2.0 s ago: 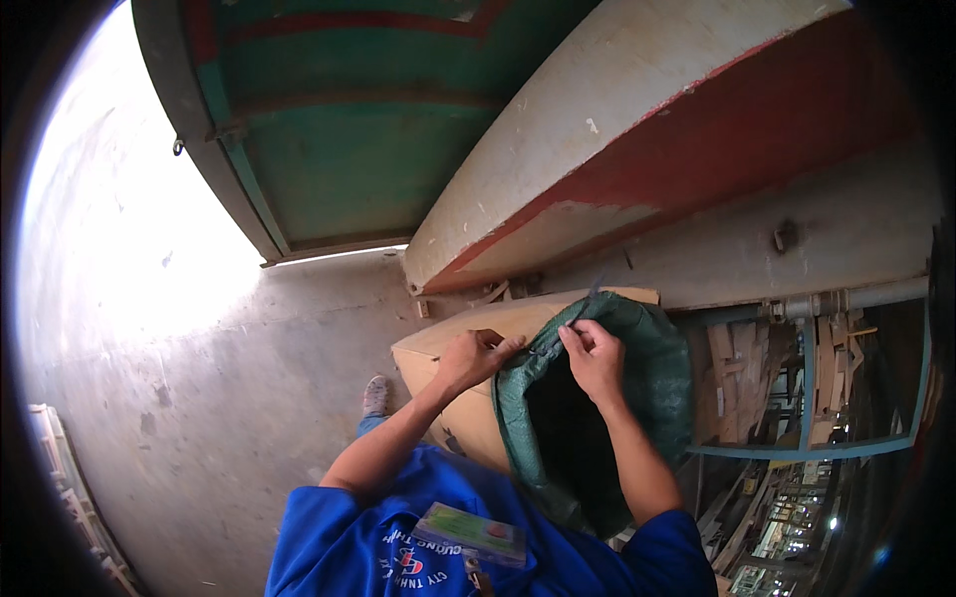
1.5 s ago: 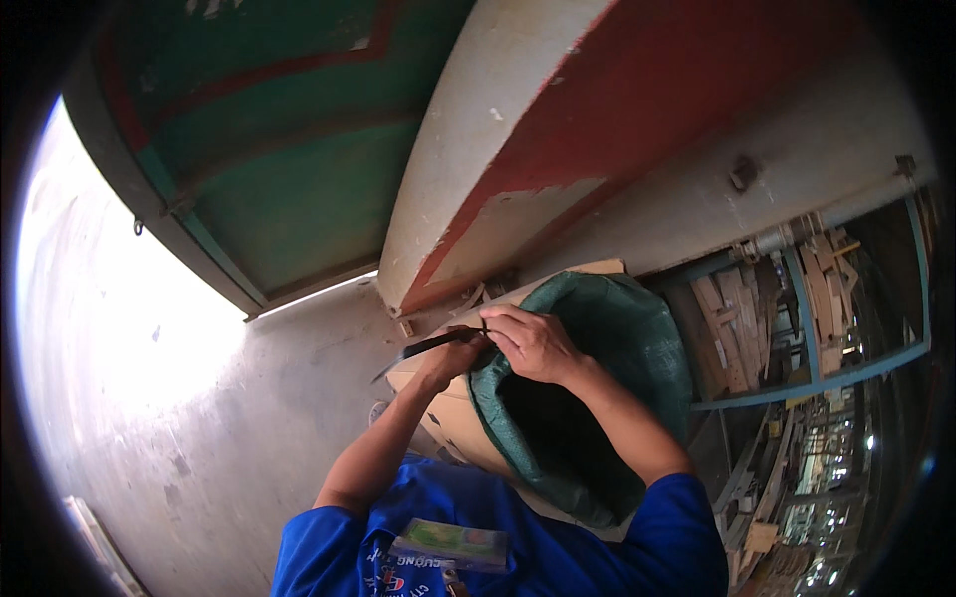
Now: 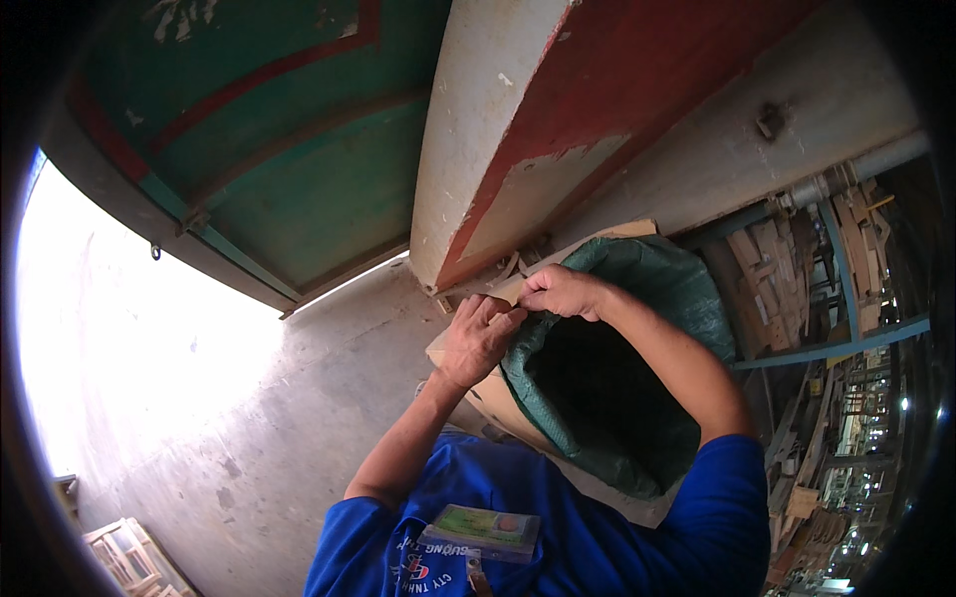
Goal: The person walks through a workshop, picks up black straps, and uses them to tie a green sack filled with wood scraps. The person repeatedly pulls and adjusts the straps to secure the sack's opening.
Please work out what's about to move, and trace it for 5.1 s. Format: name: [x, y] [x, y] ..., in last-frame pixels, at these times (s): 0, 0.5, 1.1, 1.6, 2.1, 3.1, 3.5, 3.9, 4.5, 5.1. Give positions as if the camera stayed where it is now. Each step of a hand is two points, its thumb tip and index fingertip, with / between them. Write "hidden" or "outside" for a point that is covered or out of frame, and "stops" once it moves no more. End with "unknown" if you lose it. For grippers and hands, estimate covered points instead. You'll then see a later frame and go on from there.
black plastic strap: [515, 304] [521, 333] [599, 395] hidden hidden hidden hidden hidden hidden hidden
black plastic strap: hidden hidden hidden [672, 426] [672, 426] [723, 406] [691, 394] [707, 396] [697, 399] hidden
green woven sack: [615, 366] [619, 358] [619, 358] [619, 358] [625, 352] [610, 354] [597, 346] [610, 339] [609, 335] [612, 358]
left hand: [512, 323]/[519, 311] [504, 352]/[503, 339] [595, 449]/[590, 434] [695, 459]/[697, 446] [692, 444]/[696, 419] [690, 397]/[713, 365] [698, 376]/[697, 364] [709, 372]/[703, 364] [708, 368]/[697, 362] [690, 436]/[681, 420]
right hand: [523, 307]/[521, 309] [558, 279]/[550, 262] [727, 476]/[721, 472] [657, 492]/[653, 487] [654, 463]/[652, 461] [717, 413]/[714, 411] [692, 402]/[683, 395] [709, 404]/[708, 395] [699, 400]/[698, 397] [698, 423]/[684, 412]

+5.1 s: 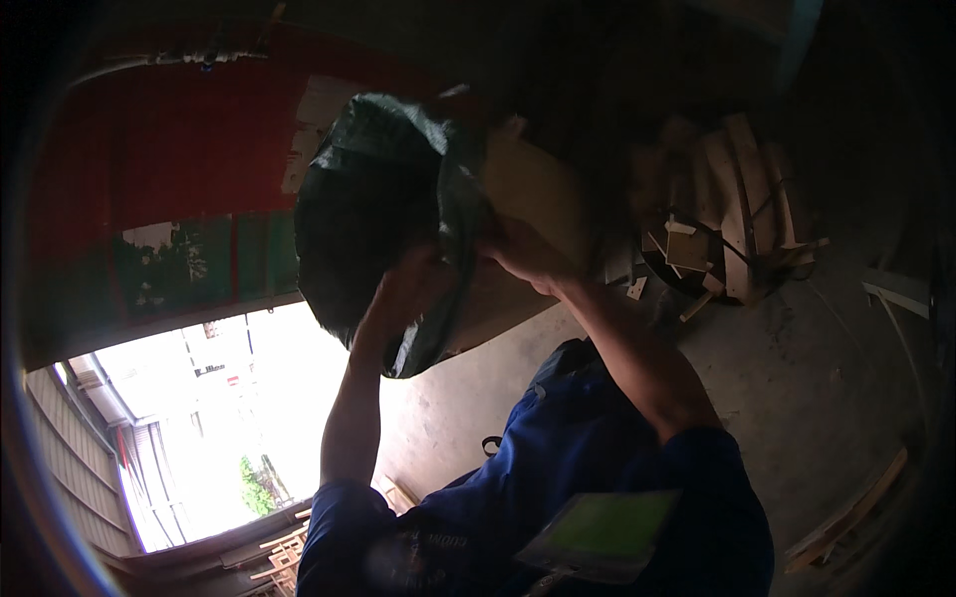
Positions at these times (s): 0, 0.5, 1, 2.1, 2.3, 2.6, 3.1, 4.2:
black plastic strap: hidden hidden [430, 295] [482, 327] [490, 331] [488, 333] [453, 333] [433, 339]
green woven sack: [388, 231] [390, 213] [385, 190] [397, 203] [404, 195] [400, 204] [418, 206] [416, 199]
left hand: [446, 286]/[435, 265] [405, 351]/[403, 337] [415, 316]/[425, 309] [411, 361]/[418, 327] [406, 361]/[417, 335] [410, 364]/[426, 336] [420, 364]/[433, 341] [416, 341]/[427, 331]
right hand: [463, 258]/[462, 246] [431, 340]/[436, 337] [429, 315]/[433, 312] [459, 326]/[462, 328] [463, 325]/[464, 327] [473, 321]/[474, 320] [437, 341]/[443, 341] [431, 331]/[439, 338]

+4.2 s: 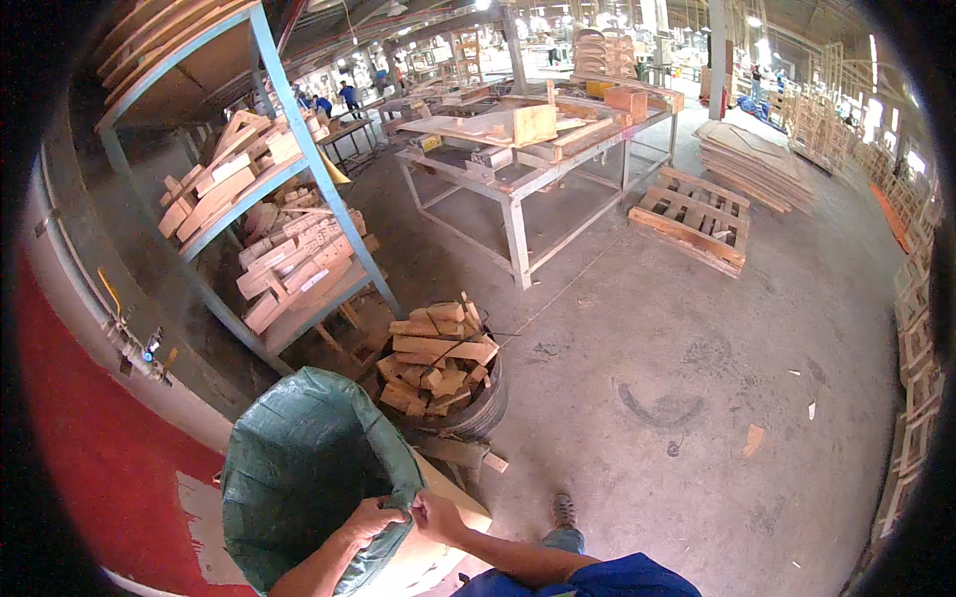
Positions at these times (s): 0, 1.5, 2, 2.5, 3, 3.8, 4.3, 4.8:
black plastic strap: [417, 507] [474, 523] [421, 528] [411, 513] [436, 515] [441, 496] [445, 497] [446, 502]
left hand: [408, 514]/[408, 510] [405, 509]/[398, 505] [394, 510]/[394, 500] [403, 502]/[392, 493] [399, 495]/[405, 493] [417, 495]/[424, 499] stops
right hand: [410, 506]/[418, 501] [432, 534]/[411, 502] [403, 517]/[396, 500] [417, 520]/[401, 487] [413, 505]/[403, 492] [424, 517]/[421, 497] [433, 514]/[425, 495] [430, 520]/[433, 503]

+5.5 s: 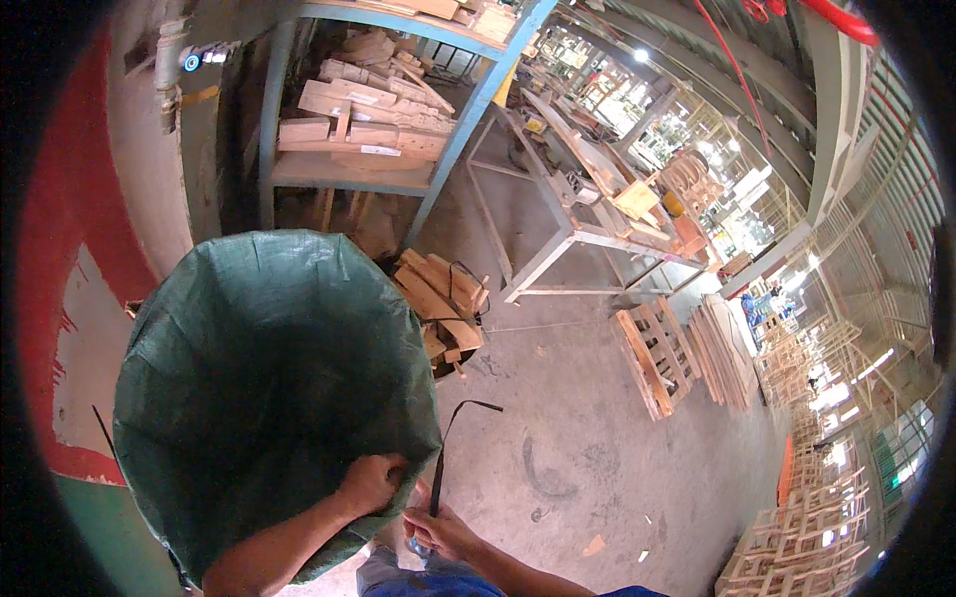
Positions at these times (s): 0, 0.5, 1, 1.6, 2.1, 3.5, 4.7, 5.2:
black plastic strap: [436, 493] [436, 494] [411, 490] [439, 492] [408, 487] [470, 515] [414, 489] [417, 487]
green woven sack: [276, 400] [279, 398] [288, 391] [314, 401] [304, 391] [323, 427] [314, 420] [314, 417]
left hand: [403, 475]/[408, 466] [407, 472]/[408, 473] [405, 457]/[396, 467] [422, 471]/[393, 459] [397, 473]/[375, 461] [412, 484]/[403, 477] [408, 482]/[385, 473] [400, 476]/[380, 469]
right hand: [408, 512]/[413, 484] [405, 509]/[404, 502] [393, 504]/[415, 466] [420, 489]/[415, 474] [396, 491]/[379, 463] [466, 516]/[467, 514] [409, 488]/[409, 483] [413, 482]/[417, 477]

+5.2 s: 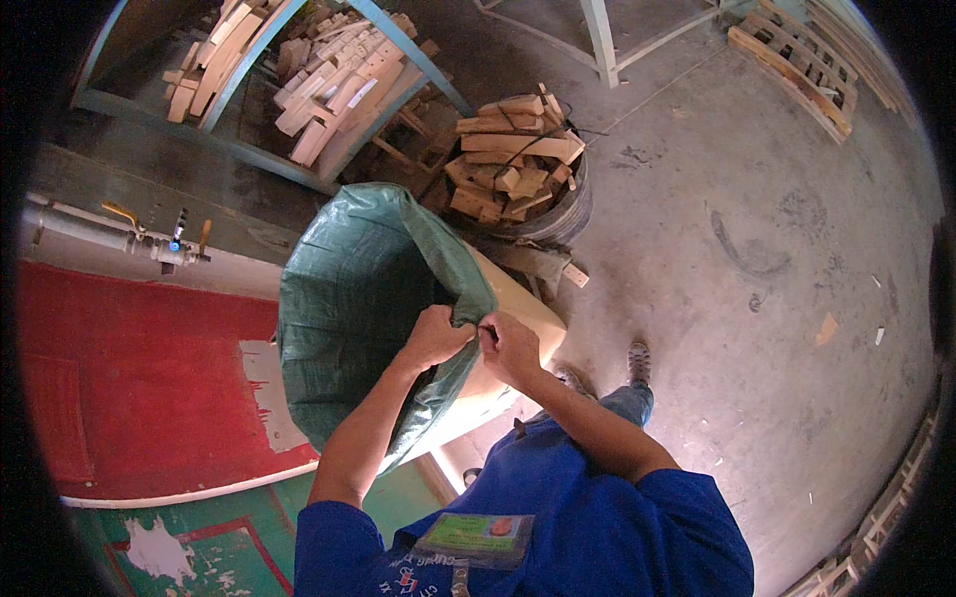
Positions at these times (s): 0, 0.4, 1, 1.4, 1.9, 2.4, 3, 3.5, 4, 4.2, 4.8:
black plastic strap: [490, 333] [513, 347] [533, 365] [497, 319] [569, 330] [503, 324] [551, 315] [538, 306] [505, 289] [498, 283] [501, 291]
green woven sack: [384, 318] [382, 316] [362, 323] [377, 290] [370, 306] [355, 324] [366, 333] [369, 333] [354, 332] stops
left hand: [469, 330]/[459, 330] [467, 340]/[469, 339] [443, 338]/[451, 337] [474, 324]/[477, 317] [459, 317]/[468, 316] [469, 325]/[480, 319] [478, 313]/[484, 313] [481, 308]/[485, 315] [429, 295]/[435, 295] [434, 287]/[441, 286] [453, 306]/[453, 303]
right hand: [484, 330]/[486, 324] [482, 330]/[486, 324] [468, 333]/[478, 328] [486, 324]/[493, 315] [496, 328]/[499, 320] [491, 326]/[492, 321] [513, 327]/[512, 321] [490, 323]/[490, 298] [454, 322]/[469, 305] [462, 309]/[463, 292] [459, 303]/[458, 289]

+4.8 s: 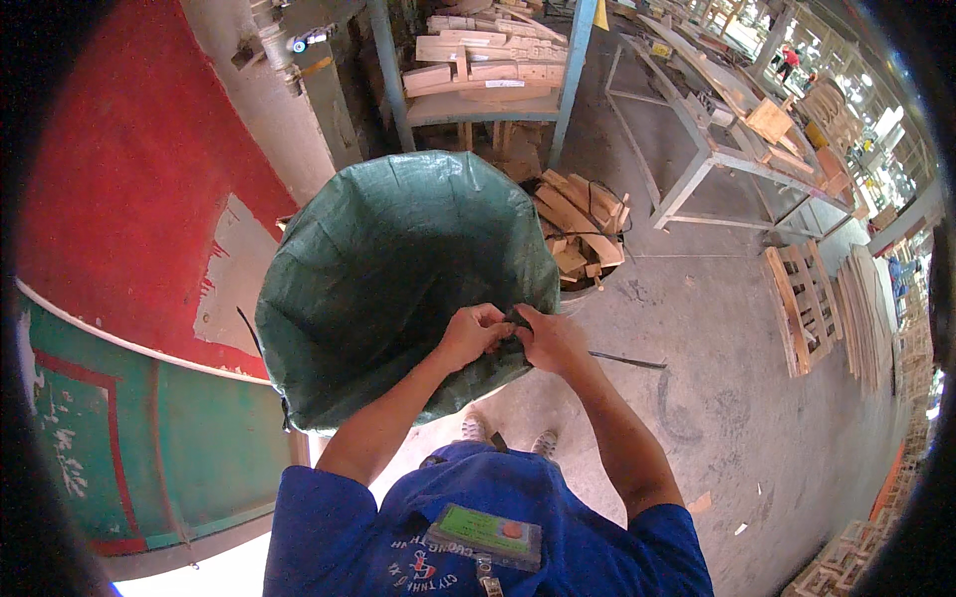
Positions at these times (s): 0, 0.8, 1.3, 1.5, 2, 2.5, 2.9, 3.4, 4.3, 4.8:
black plastic strap: [560, 343] [518, 342] [550, 342] [532, 333] [526, 334] [532, 336] [621, 388] [641, 400] [598, 351] [578, 347]
left hand: [509, 327]/[506, 325] [488, 328]/[485, 324] [502, 308]/[502, 310] [505, 308]/[507, 306] [493, 294]/[494, 306] [448, 261]/[454, 268] [509, 250]/[517, 257] [641, 398]/[627, 405] [587, 359]/[579, 356] [588, 337]/[574, 337]
right hand: [522, 331]/[523, 317] [529, 326]/[532, 325] [517, 338]/[521, 321] [522, 332]/[524, 326] [520, 333]/[520, 332] [529, 337]/[532, 337] [571, 381]/[571, 366] [664, 409]/[661, 393] [582, 414]/[594, 393] [567, 372]/[568, 362]

